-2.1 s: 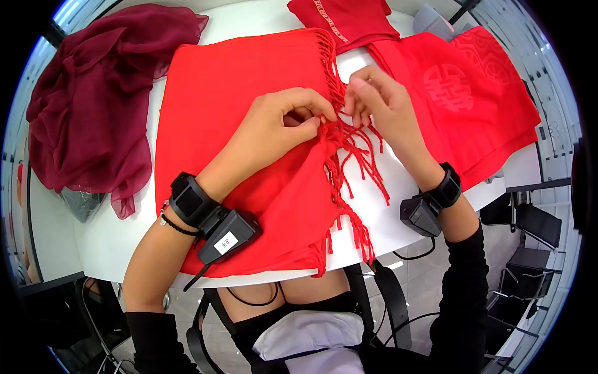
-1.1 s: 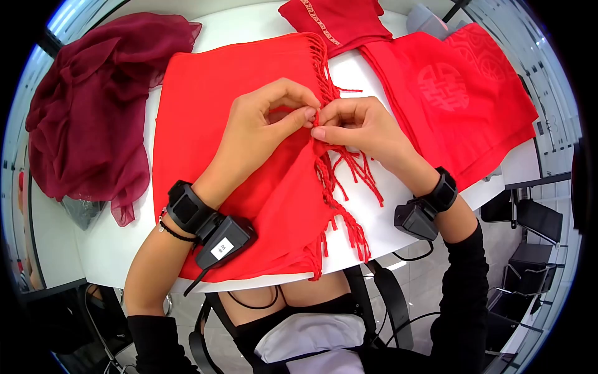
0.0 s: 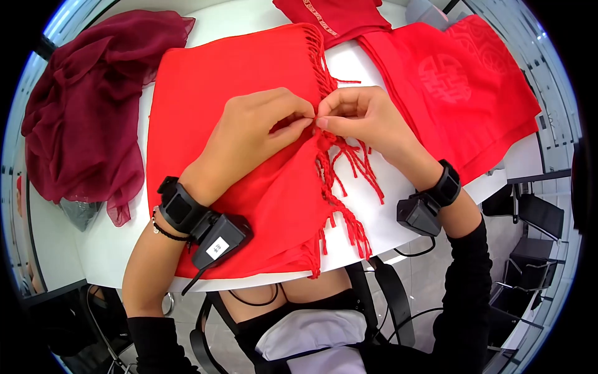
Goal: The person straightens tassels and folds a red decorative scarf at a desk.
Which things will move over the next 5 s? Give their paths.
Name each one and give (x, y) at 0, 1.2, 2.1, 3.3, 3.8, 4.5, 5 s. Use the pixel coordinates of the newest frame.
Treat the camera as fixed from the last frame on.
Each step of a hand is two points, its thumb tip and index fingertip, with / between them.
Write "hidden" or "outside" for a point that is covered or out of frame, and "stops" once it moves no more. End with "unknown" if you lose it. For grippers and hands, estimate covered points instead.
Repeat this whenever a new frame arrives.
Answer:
left hand: (299, 123)/(304, 116) (300, 141)/(301, 129) (306, 113)/(308, 112) (304, 118)/(301, 117) (307, 123)/(306, 117) (304, 124)/(306, 112) (305, 126)/(309, 120)
right hand: (321, 122)/(321, 123) (325, 137)/(328, 133) (328, 133)/(330, 128) (325, 124)/(329, 122) (324, 123)/(327, 124) (325, 129)/(326, 127) (325, 129)/(323, 128)

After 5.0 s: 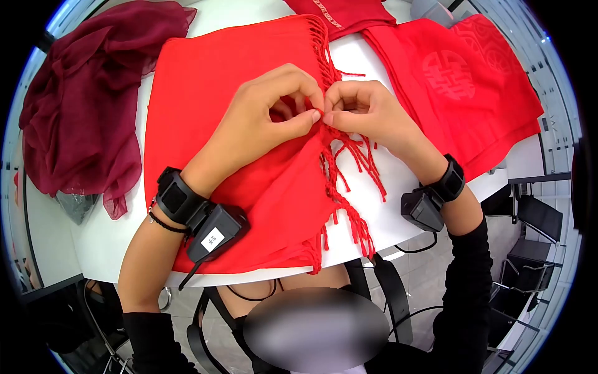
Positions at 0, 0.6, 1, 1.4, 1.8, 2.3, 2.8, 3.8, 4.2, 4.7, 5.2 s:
left hand: (308, 116)/(313, 110) (307, 95)/(302, 108) (315, 115)/(311, 112) (309, 108)/(309, 106) stops
right hand: (329, 120)/(326, 119) (327, 111)/(330, 113) (328, 106)/(326, 105) (325, 109)/(323, 102) (325, 112)/(325, 109) (325, 116)/(327, 115) (326, 112)/(324, 109) (329, 117)/(327, 116) (329, 119)/(327, 116) (327, 114)/(327, 111) (325, 120)/(323, 117)

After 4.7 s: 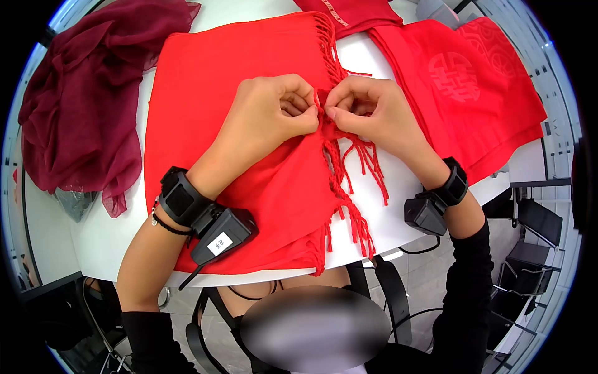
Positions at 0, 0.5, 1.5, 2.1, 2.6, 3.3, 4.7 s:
left hand: (311, 111)/(310, 107) (315, 111)/(312, 108) (318, 113)/(315, 108) (312, 117)/(313, 111) (310, 116)/(313, 108) (312, 112)/(312, 109) (307, 131)/(316, 126)

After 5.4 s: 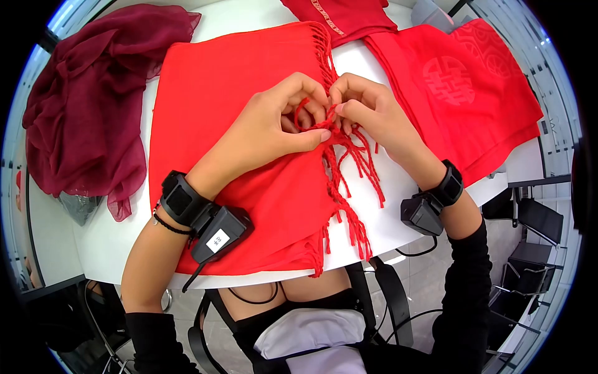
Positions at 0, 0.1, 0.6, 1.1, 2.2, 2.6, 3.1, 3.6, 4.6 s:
left hand: (324, 134)/(323, 107) (324, 133)/(322, 111) (315, 117)/(315, 110) (313, 112)/(315, 108) (314, 113)/(311, 104) (315, 115)/(312, 104) (308, 118)/(309, 112) (309, 126)/(307, 121) (309, 124)/(310, 121)
right hand: (339, 106)/(334, 107) (339, 105)/(334, 107) (323, 127)/(324, 114) (328, 114)/(328, 108) (327, 122)/(327, 116) (321, 127)/(322, 124) (323, 129)/(324, 128) (327, 128)/(329, 124) (332, 124)/(331, 115)

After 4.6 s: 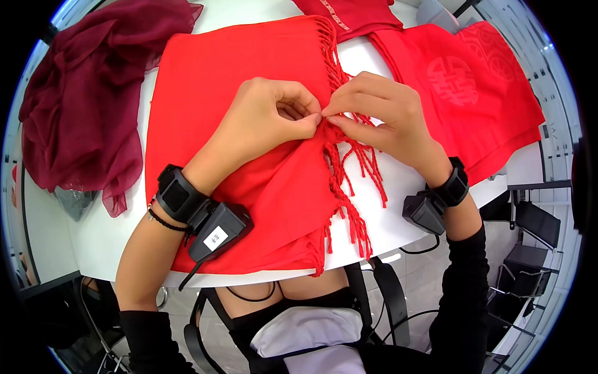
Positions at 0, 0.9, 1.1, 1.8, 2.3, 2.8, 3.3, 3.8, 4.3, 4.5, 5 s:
left hand: (314, 119)/(314, 116) (311, 119)/(312, 117) (309, 117)/(310, 114) (314, 119)/(314, 121) (309, 122)/(313, 123) (307, 122)/(309, 122) (306, 112)/(312, 116) (311, 118)/(313, 126) (312, 120)/(312, 120) (311, 125)/(313, 112) (306, 132)/(310, 115)
right hand: (338, 120)/(337, 111) (337, 119)/(345, 116) (335, 118)/(344, 115) (341, 118)/(340, 113) (336, 119)/(341, 117) (333, 120)/(340, 116) (334, 118)/(337, 113) (337, 120)/(335, 117) (335, 119)/(337, 117) (334, 121)/(338, 114) (327, 133)/(329, 113)

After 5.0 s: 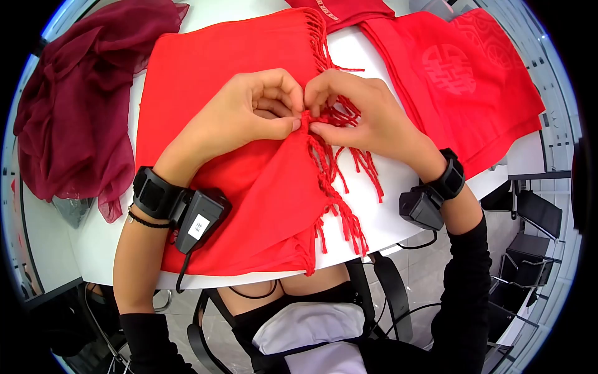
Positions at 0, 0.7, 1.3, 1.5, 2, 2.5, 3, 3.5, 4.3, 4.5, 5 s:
left hand: (294, 127)/(297, 109) (287, 130)/(293, 116) (306, 133)/(301, 115) (309, 135)/(305, 112) (305, 133)/(301, 110) (300, 128)/(321, 96) (302, 125)/(311, 91) (301, 120)/(301, 104) (296, 113)/(297, 111) (293, 113)/(295, 111) (293, 113)/(292, 112)
right hand: (316, 127)/(317, 106) (317, 125)/(320, 107) (326, 111)/(329, 101) (329, 104)/(329, 96) (326, 116)/(327, 104) (350, 67)/(352, 53) (327, 109)/(326, 100) (320, 114)/(321, 106) (320, 117)/(326, 107) (319, 117)/(326, 109) (317, 121)/(324, 113)

